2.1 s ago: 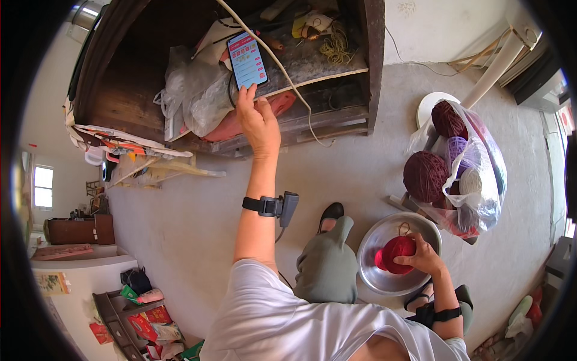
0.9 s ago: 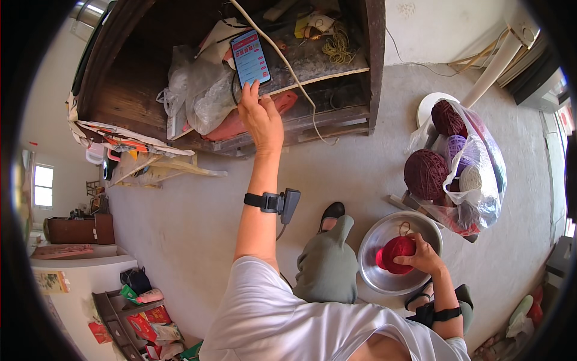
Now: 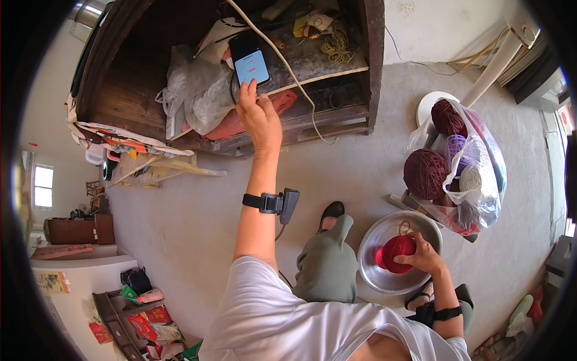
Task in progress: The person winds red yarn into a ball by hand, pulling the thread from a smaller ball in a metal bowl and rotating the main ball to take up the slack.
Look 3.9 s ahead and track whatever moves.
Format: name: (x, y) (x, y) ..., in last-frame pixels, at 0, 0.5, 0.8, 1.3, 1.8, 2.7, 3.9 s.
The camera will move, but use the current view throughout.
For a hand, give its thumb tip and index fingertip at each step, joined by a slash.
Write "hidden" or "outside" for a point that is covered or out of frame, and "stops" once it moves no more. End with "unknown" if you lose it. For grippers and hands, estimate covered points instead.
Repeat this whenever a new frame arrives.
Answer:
black smartphone: (249, 60) (249, 60) (246, 60) (248, 56) (275, 65) (279, 57) (279, 57)
large red yarn ball: (398, 255) (398, 254) (397, 254) (399, 254) (400, 254) (402, 266) (438, 324)
left hand: (264, 96)/(247, 81) (264, 97)/(247, 84) (266, 79)/(230, 78) (269, 70)/(230, 68) (294, 83)/(251, 73) (302, 165)/(292, 152) (458, 290)/(447, 292)
right hand: (396, 262)/(410, 234) (396, 262)/(410, 235) (394, 262)/(409, 235) (396, 262)/(411, 235) (397, 262)/(411, 235) (400, 275)/(414, 246) (449, 348)/(449, 297)

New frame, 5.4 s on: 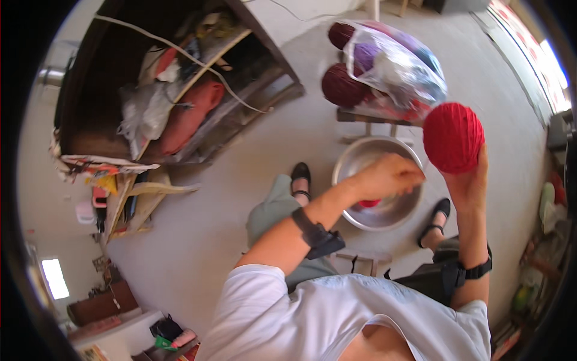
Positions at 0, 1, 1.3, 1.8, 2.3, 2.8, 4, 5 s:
large red yarn ball: (453, 137) (468, 183) (457, 135) (414, 187) (469, 131) (418, 174) (429, 158) (414, 171)
left hand: (421, 181)/(421, 183) (414, 165)/(414, 170) (418, 192)/(413, 198) (408, 159)/(404, 163) (413, 167)/(413, 174) (405, 164)/(403, 171) (409, 184)/(407, 191) (409, 141)/(407, 142)
right hand: (485, 142)/(462, 123) (497, 185)/(463, 149) (483, 141)/(465, 121) (431, 186)/(414, 154) (506, 145)/(477, 115) (423, 182)/(424, 147) (425, 170)/(442, 131) (443, 170)/(420, 148)

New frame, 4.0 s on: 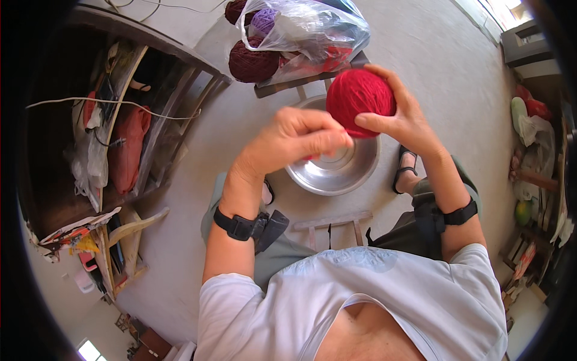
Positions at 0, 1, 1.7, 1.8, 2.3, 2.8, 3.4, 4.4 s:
large red yarn ball: (361, 103) (346, 123) (409, 79) (397, 68) (354, 121) (401, 88) (355, 117) (363, 102)
left hand: (339, 141)/(341, 149) (328, 92)/(327, 94) (343, 112)/(344, 119) (355, 129)/(354, 136) (328, 127)/(330, 127) (330, 104)/(334, 109) (334, 137)/(335, 137) (343, 147)/(349, 151)
right hand: (358, 118)/(369, 69) (378, 113)/(350, 96) (453, 91)/(395, 58) (446, 82)/(395, 55) (362, 131)/(354, 89) (441, 104)/(394, 73) (358, 127)/(358, 88) (365, 116)/(372, 70)

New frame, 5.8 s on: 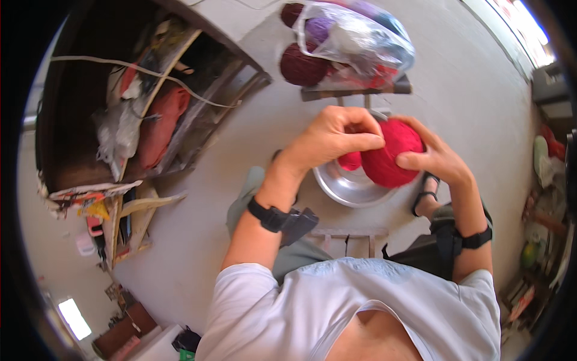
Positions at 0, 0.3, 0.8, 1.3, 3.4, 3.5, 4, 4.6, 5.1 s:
large red yarn ball: (392, 153) (428, 163) (429, 98) (425, 102) (396, 180) (422, 176) (423, 107) (437, 151) (430, 101)
left hand: (378, 143)/(379, 140) (389, 129)/(392, 132) (396, 160)/(399, 162) (386, 181)/(395, 177) (384, 149)/(383, 148) (384, 129)/(387, 137) (395, 168)/(397, 171) (389, 135)/(391, 136) (396, 181)/(395, 188)
right hand: (399, 160)/(392, 122) (461, 154)/(430, 127) (459, 101)/(435, 87) (425, 115)/(443, 81) (416, 186)/(385, 144) (451, 166)/(406, 129) (430, 115)/(434, 88) (465, 151)/(434, 127) (442, 107)/(443, 84)

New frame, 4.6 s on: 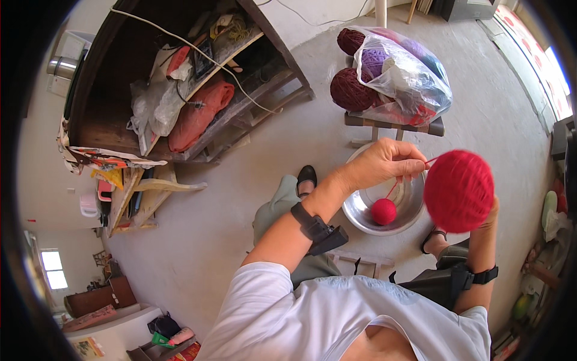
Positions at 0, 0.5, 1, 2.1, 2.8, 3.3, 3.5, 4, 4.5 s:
large red yarn ball: (459, 190) (460, 145) (418, 202) (426, 191) (459, 145) (430, 203) (476, 171) (446, 154) (426, 173)
left hand: (423, 169)/(424, 170) (421, 211)/(418, 218) (417, 180)/(416, 178) (416, 171)/(416, 171) (423, 202)/(422, 208) (416, 172)/(417, 170) (422, 167)/(427, 168) (420, 201)/(423, 202) (421, 161)/(419, 157)
right hand: (482, 193)/(459, 169) (469, 152)/(473, 131) (429, 203)/(418, 172) (445, 195)/(431, 163) (471, 153)/(474, 132) (458, 203)/(427, 170) (503, 182)/(486, 152) (449, 165)/(462, 132) (442, 185)/(436, 150)

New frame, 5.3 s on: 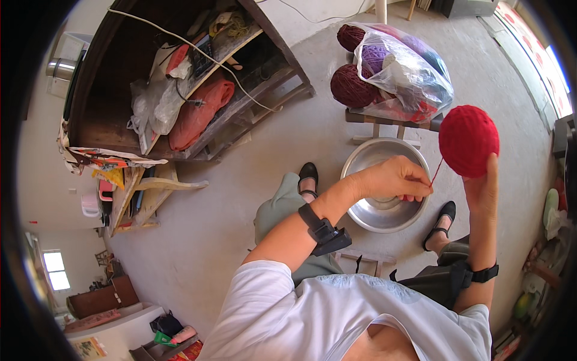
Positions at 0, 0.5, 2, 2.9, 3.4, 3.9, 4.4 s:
large red yarn ball: (469, 141) (430, 186) (439, 203) (421, 185) (475, 143) (437, 162) (429, 204)
left hand: (430, 190)/(427, 195) (415, 170)/(415, 168) (417, 164)/(419, 164) (414, 161)/(413, 161) (420, 172)/(421, 174) (413, 192)/(415, 192) (418, 167)/(417, 167)
right hand: (494, 152)/(478, 133) (449, 190)/(433, 157) (473, 194)/(440, 170) (432, 191)/(428, 154) (509, 158)/(481, 124) (437, 170)/(451, 138) (446, 213)/(425, 168)

